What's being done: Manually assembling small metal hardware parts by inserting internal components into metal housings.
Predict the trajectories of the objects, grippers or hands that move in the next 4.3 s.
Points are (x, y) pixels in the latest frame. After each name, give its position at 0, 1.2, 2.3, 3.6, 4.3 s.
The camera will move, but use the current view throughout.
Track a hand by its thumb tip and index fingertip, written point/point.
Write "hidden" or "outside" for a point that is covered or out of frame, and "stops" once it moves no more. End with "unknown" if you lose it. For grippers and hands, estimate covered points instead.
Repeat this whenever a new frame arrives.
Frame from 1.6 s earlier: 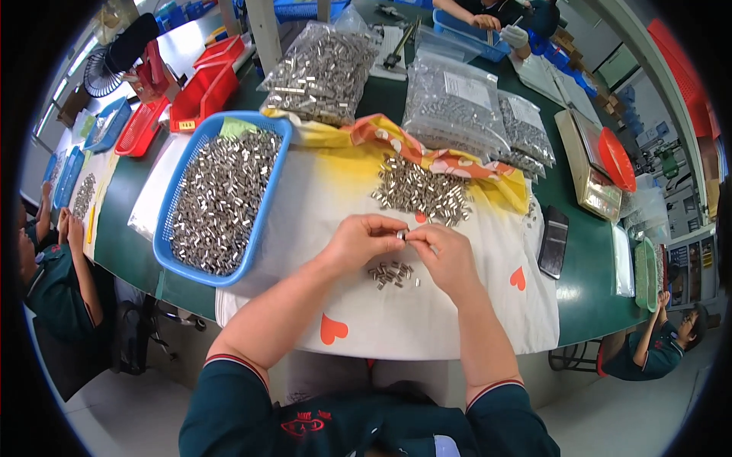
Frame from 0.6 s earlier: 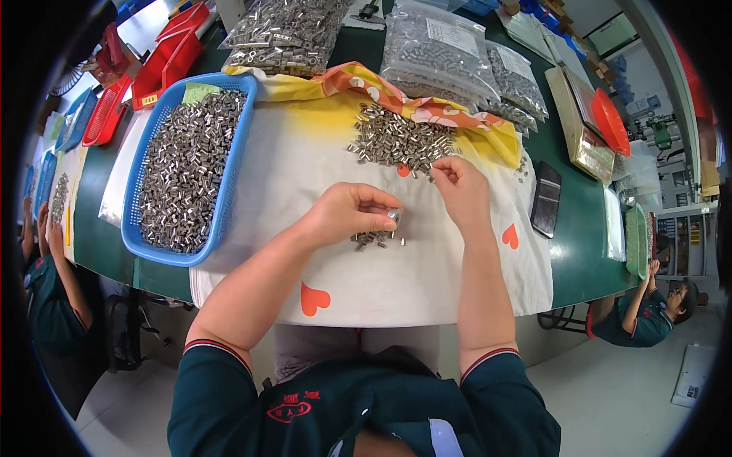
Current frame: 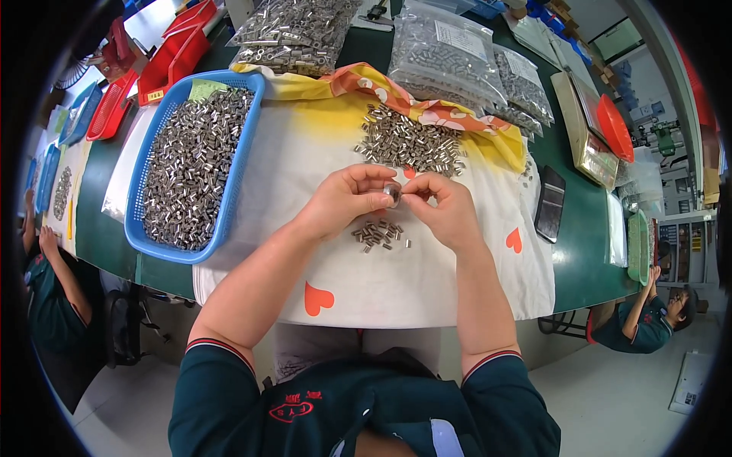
round metal ring gauge: (391, 194) (392, 201) (391, 192) (397, 217) (389, 191)
small metal sleeve: hidden hidden hidden (423, 179) (395, 193)
left hand: (388, 196)/(394, 174) (388, 206)/(394, 191) (387, 203)/(391, 186) (395, 228)/(400, 212) (389, 200)/(392, 185)
right hand: (407, 196)/(407, 193) (415, 194)/(415, 186) (405, 201)/(404, 195) (429, 185)/(429, 181) (404, 200)/(403, 195)

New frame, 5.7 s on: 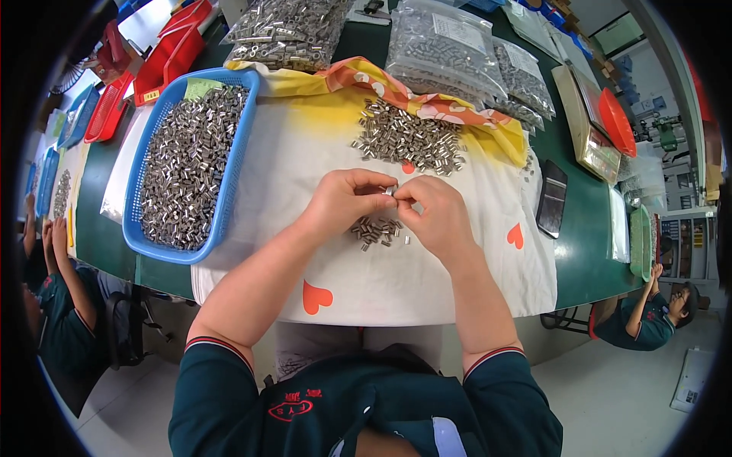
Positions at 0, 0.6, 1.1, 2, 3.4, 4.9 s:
round metal ring gauge: (390, 192) (395, 205) (398, 212) (391, 195) (391, 191) (388, 188)
small metal sleeve: hidden hidden (419, 180) (397, 195) hidden hidden
left hand: (389, 199)/(393, 183) (394, 216)/(399, 196) (395, 224)/(401, 205) (389, 204)/(394, 184) (389, 201)/(394, 181) (387, 197)/(391, 179)
right hand: (406, 198)/(406, 196) (423, 184)/(424, 176) (427, 186)/(427, 183) (406, 201)/(407, 193) (404, 199)/(404, 193) (400, 195)/(399, 190)

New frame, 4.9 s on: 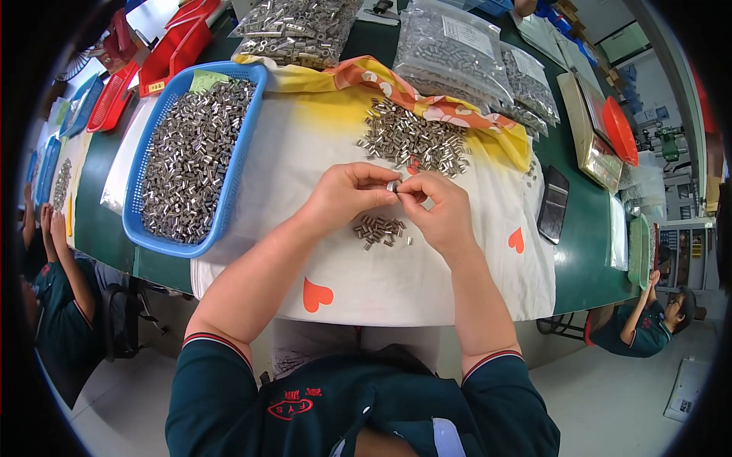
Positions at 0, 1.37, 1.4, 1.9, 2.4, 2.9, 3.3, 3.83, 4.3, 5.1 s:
round metal ring gauge: (392, 187) (394, 192) (394, 192) (397, 207) (397, 206) (393, 188) (393, 189) (396, 203) (395, 191) (401, 215)
small metal sleeve: hidden hidden hidden hidden (414, 177) (400, 191) (398, 192) hidden hidden hidden
small metal sleeve: hidden hidden hidden hidden hidden hidden hidden (416, 177) (402, 193) hidden
left hand: (391, 196)/(396, 178) (392, 199)/(398, 181) (392, 199)/(398, 182) (395, 216)/(401, 200) (395, 216)/(401, 200) (391, 196)/(396, 178) (390, 199)/(395, 181) (396, 213)/(400, 198) (393, 197)/(398, 181) (400, 223)/(404, 206)
right hand: (405, 195)/(404, 190) (407, 198)/(406, 193) (407, 198)/(407, 193) (421, 189)/(425, 184) (421, 181)/(419, 175) (409, 197)/(408, 192) (408, 202)/(408, 193) (427, 181)/(424, 176) (409, 203)/(408, 195) (432, 174)/(435, 170)

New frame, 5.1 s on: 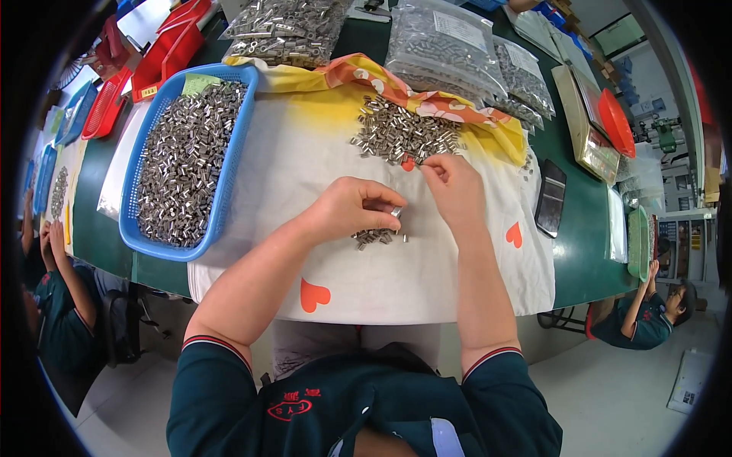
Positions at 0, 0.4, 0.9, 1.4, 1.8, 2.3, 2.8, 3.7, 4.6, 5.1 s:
round metal ring gauge: (396, 213) (390, 195) (388, 187) (387, 186) (391, 207) (384, 188) (387, 186) (390, 199) (386, 187) (394, 202)
small metal sleeve: hidden (412, 173) (394, 190) (391, 189) hidden hidden hidden hidden hidden hidden
small metal sleeve: hidden hidden hidden hidden hidden (411, 173) (393, 188) hidden hidden hidden
small metal sleeve: hidden hidden hidden hidden hidden hidden hidden (425, 167) (391, 188) hidden
left hand: (395, 221)/(399, 203) (389, 205)/(395, 189) (387, 196)/(391, 178) (386, 195)/(388, 178) (390, 214)/(395, 198) (384, 198)/(392, 179) (386, 197)/(390, 177) (390, 212)/(396, 194) (387, 198)/(390, 179) (392, 213)/(399, 193)
right hand: (426, 170)/(429, 167) (419, 179)/(419, 174) (402, 196)/(403, 190) (400, 195)/(400, 187) (427, 174)/(430, 166) (418, 179)/(418, 174) (399, 195)/(401, 188) (433, 169)/(433, 166) (401, 195)/(399, 190) (410, 197)/(410, 190)

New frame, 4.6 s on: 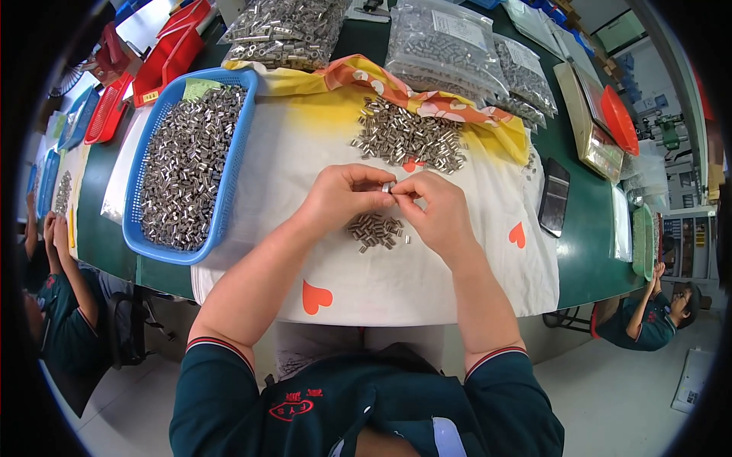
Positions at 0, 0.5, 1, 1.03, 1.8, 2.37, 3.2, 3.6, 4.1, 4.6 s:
round metal ring gauge: (388, 189) (396, 204) (397, 205) (395, 202) (392, 195) (393, 201) (394, 194) (392, 188) (395, 207) (395, 205)
small metal sleeve: hidden hidden (421, 168) (419, 169) (396, 195) hidden hidden hidden hidden hidden
small metal sleeve: hidden hidden hidden hidden hidden hidden (414, 175) (397, 190) hidden hidden
left hand: (389, 200)/(392, 180) (394, 215)/(401, 194) (394, 220)/(400, 200) (393, 217)/(400, 197) (390, 205)/(394, 187) (391, 209)/(396, 191) (390, 206)/(399, 186) (390, 201)/(396, 180) (393, 214)/(399, 195) (392, 218)/(399, 199)
right hand: (402, 197)/(401, 192) (412, 198)/(412, 191) (427, 177)/(429, 172) (426, 178)/(427, 172) (402, 203)/(402, 195) (403, 201)/(404, 193) (421, 178)/(418, 177) (407, 197)/(405, 190) (414, 194)/(416, 187) (426, 176)/(427, 173)

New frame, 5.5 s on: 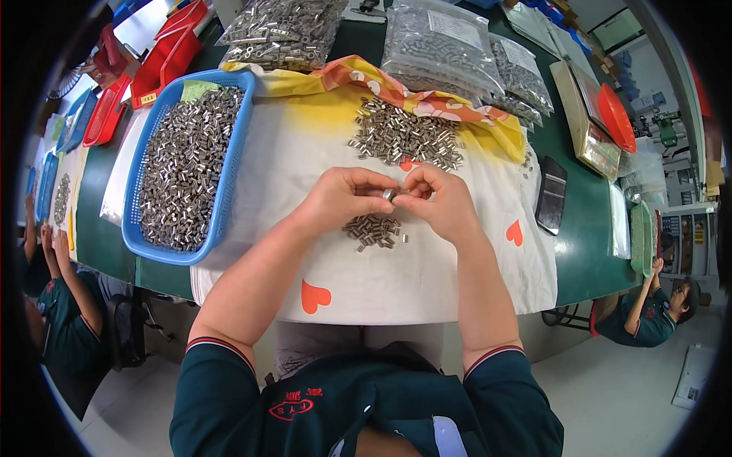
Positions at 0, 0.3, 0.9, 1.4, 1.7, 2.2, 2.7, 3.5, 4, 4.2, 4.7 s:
round metal ring gauge: (389, 195) (396, 208) (409, 224) (392, 222) (381, 211) (386, 183) (372, 178) (374, 190) (375, 193) (393, 192) (392, 190)
small metal sleeve: hidden hidden hidden hidden (416, 171) (445, 197) hidden hidden hidden (466, 244) (410, 184)
left hand: (388, 204)/(393, 187) (394, 219)/(398, 200) (407, 240)/(414, 218) (391, 234)/(397, 215) (379, 218)/(386, 200) (387, 191)/(390, 173) (374, 186)/(373, 167) (376, 201)/(373, 181) (374, 201)/(374, 183) (393, 202)/(394, 187) (390, 199)/(398, 180)
right hand: (402, 200)/(405, 188) (421, 150)/(434, 134) (423, 140)/(424, 130) (451, 144)/(449, 137) (422, 176)/(419, 174) (446, 201)/(449, 199) (471, 238)/(472, 231) (462, 246)/(464, 241) (462, 249)/(465, 244) (466, 245)/(467, 241) (415, 189)/(412, 181)

